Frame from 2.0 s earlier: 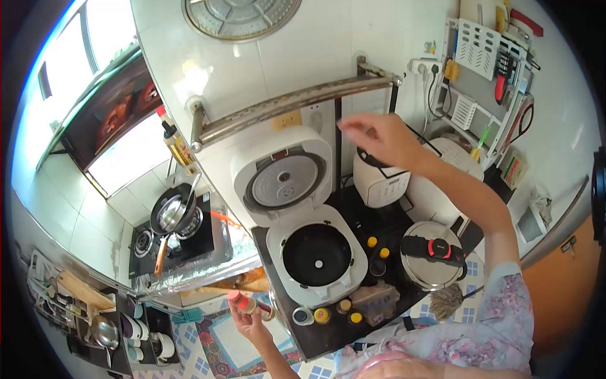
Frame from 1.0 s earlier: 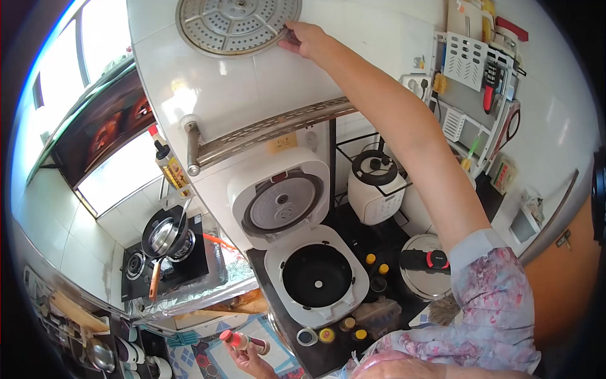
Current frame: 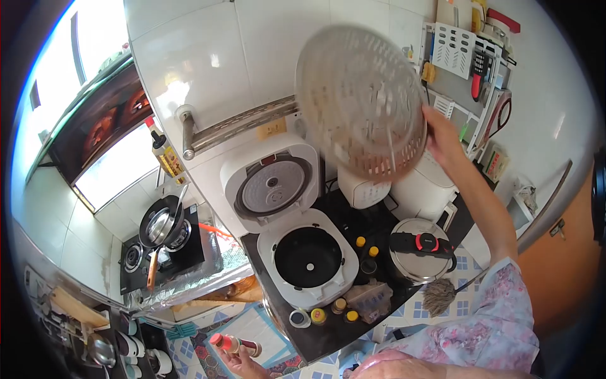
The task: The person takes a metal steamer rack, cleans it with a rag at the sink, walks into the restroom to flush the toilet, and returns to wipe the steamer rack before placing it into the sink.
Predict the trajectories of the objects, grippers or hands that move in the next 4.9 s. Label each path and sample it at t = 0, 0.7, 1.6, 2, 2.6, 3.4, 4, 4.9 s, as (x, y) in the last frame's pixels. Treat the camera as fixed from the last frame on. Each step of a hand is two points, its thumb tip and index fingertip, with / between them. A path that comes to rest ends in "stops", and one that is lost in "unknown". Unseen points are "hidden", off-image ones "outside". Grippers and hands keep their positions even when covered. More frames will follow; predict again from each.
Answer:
round perforated metal steamer rack: (362, 102) outside hidden hidden hidden hidden hidden hidden
small sauce bottle with red cap: (236, 345) outside hidden hidden hidden hidden hidden outside
left hand: (243, 347)/(218, 342) outside unknown
right hand: (425, 108)/(417, 107) (389, 329)/(380, 324) outside unknown

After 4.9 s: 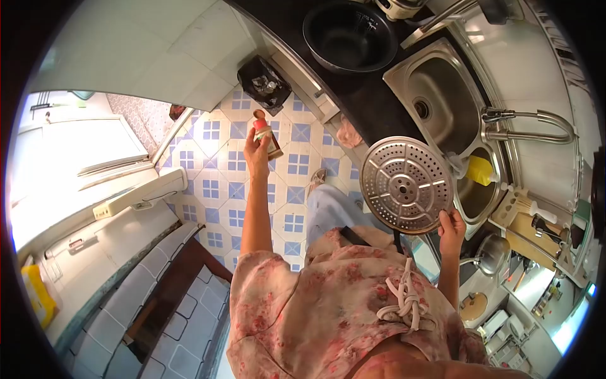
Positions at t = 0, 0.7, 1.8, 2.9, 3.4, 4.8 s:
round perforated metal steamer rack: (406, 185) (404, 192) (405, 188) (399, 188) (411, 186) (426, 191)
small sauce bottle with red cap: (265, 136) (239, 94) (226, 75) (263, 88) stops
left hand: (269, 135)/(256, 127) (242, 76)/(248, 79) (243, 53)/(250, 63) (254, 82)/(250, 86) (312, 145)/(312, 147) (397, 181)/(397, 174)
right hand: (443, 212)/(442, 206) (433, 224)/(433, 220) (434, 219)/(435, 214) (428, 215)/(430, 211) (436, 218)/(436, 213) (450, 222)/(442, 215)

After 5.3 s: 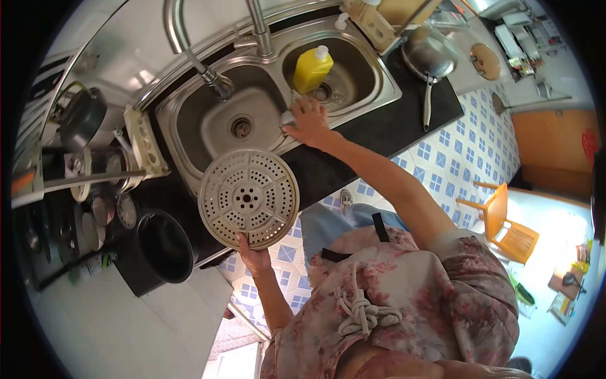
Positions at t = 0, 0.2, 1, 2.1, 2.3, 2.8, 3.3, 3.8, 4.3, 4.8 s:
round perforated metal steamer rack: (248, 199) (250, 195) (272, 167) (270, 151) (269, 161) (270, 158) (274, 160) (273, 163) (271, 170) (256, 163)
gray cleaning rag: (289, 116) (288, 116) (333, 114) (239, 178) (246, 136) (229, 180) (231, 142) (218, 169) (236, 126) (247, 109)
left hand: (237, 236)/(237, 221) (236, 231)/(237, 217) (249, 199)/(258, 188) (270, 194)/(259, 178) (265, 195)/(257, 181) (252, 190)/(245, 171) (252, 188)/(248, 165) (252, 187)/(249, 170) (250, 194)/(249, 177) (234, 192)/(231, 177)
right hand: (287, 127)/(291, 104) (289, 129)/(289, 115) (353, 103)/(343, 105) (248, 186)/(238, 176) (252, 149)/(245, 139) (243, 183)/(228, 180) (238, 148)/(223, 140) (238, 171)/(220, 176) (243, 137)/(227, 135) (254, 116)/(241, 105)

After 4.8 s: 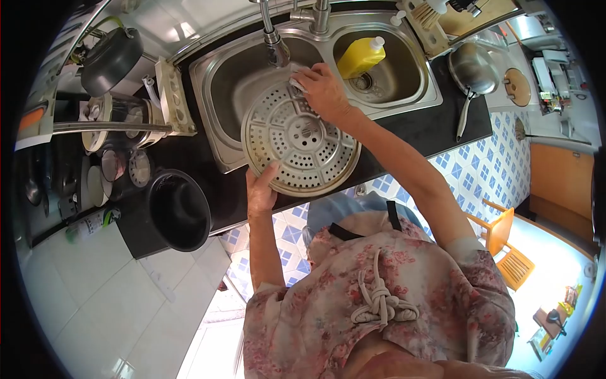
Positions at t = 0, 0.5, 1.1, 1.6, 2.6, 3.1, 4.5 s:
round perforated metal steamer rack: (302, 138) (271, 103) (252, 101) (259, 97) (248, 94) (251, 91) (248, 96)
gray cleaning rag: (298, 82) (271, 147) (297, 107) (281, 134) (281, 129) (266, 136) (269, 140)
left hand: (274, 164)/(272, 148) (249, 142)/(260, 129) (264, 135)/(252, 123) (267, 132)/(261, 119) (246, 129)/(248, 113) (240, 133)/(249, 115) (231, 139)/(240, 124)
right hand: (306, 90)/(295, 76) (289, 161)/(275, 148) (308, 115)/(304, 108) (296, 142)/(287, 139) (293, 134)/(283, 124) (277, 149)/(265, 141) (284, 151)/(269, 147)

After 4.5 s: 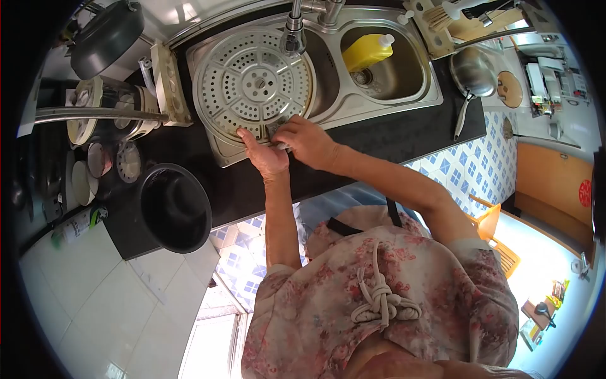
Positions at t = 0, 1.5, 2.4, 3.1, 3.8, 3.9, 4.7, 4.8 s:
round perforated metal steamer rack: (256, 85) (251, 104) (253, 107) (246, 111) (250, 108) (253, 107) (242, 104) (243, 105)
gray cleaning rag: (277, 133) (303, 138) (312, 123) (305, 123) (311, 118) (314, 98) (309, 88) (309, 90)
left hand: (237, 130)/(244, 115) (269, 136)/(254, 124) (270, 144)/(254, 132) (266, 145)/(250, 133) (264, 144)/(250, 133) (266, 145)/(252, 133) (277, 139)/(254, 126) (276, 141)/(250, 129)
right hand: (293, 145)/(278, 141) (301, 124)/(302, 122) (309, 115)/(307, 107) (302, 109)/(298, 106) (306, 104)/(305, 101) (307, 89)/(307, 87) (300, 84)/(304, 85) (298, 80)/(300, 77)

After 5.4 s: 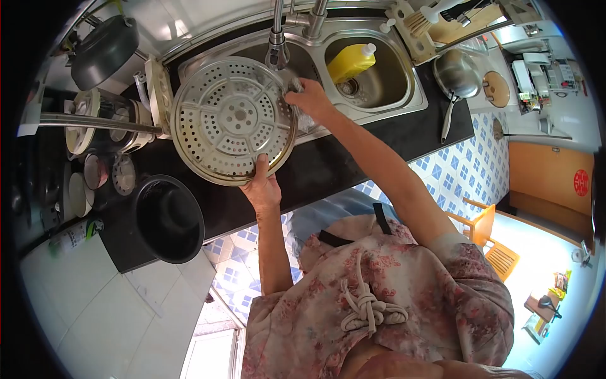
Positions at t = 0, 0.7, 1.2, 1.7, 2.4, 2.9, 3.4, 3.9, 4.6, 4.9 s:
round perforated metal steamer rack: (235, 120) (236, 114) (245, 115) (240, 121) (242, 117) (240, 118) (243, 113) (279, 107) (303, 128) (303, 134)
gray cleaning rag: (294, 93) (294, 135) (281, 96) (276, 98) (283, 105) (281, 127) (285, 107) (258, 140) (253, 104) (251, 143)
left hand: (266, 158)/(238, 145) (270, 148)/(243, 137) (269, 148)/(250, 137) (269, 152)/(248, 142) (271, 150)/(248, 139) (265, 151)/(245, 141) (269, 148)/(247, 136) (288, 154)/(274, 134) (284, 162)/(279, 146) (278, 163)/(278, 150)
right hand: (288, 98)/(288, 90) (289, 122)/(285, 119) (283, 125)/(279, 106) (286, 113)/(276, 97) (292, 112)/(283, 102) (292, 133)/(280, 128) (297, 115)/(285, 110) (274, 141)/(258, 138) (262, 106)/(253, 98) (264, 153)/(256, 149)

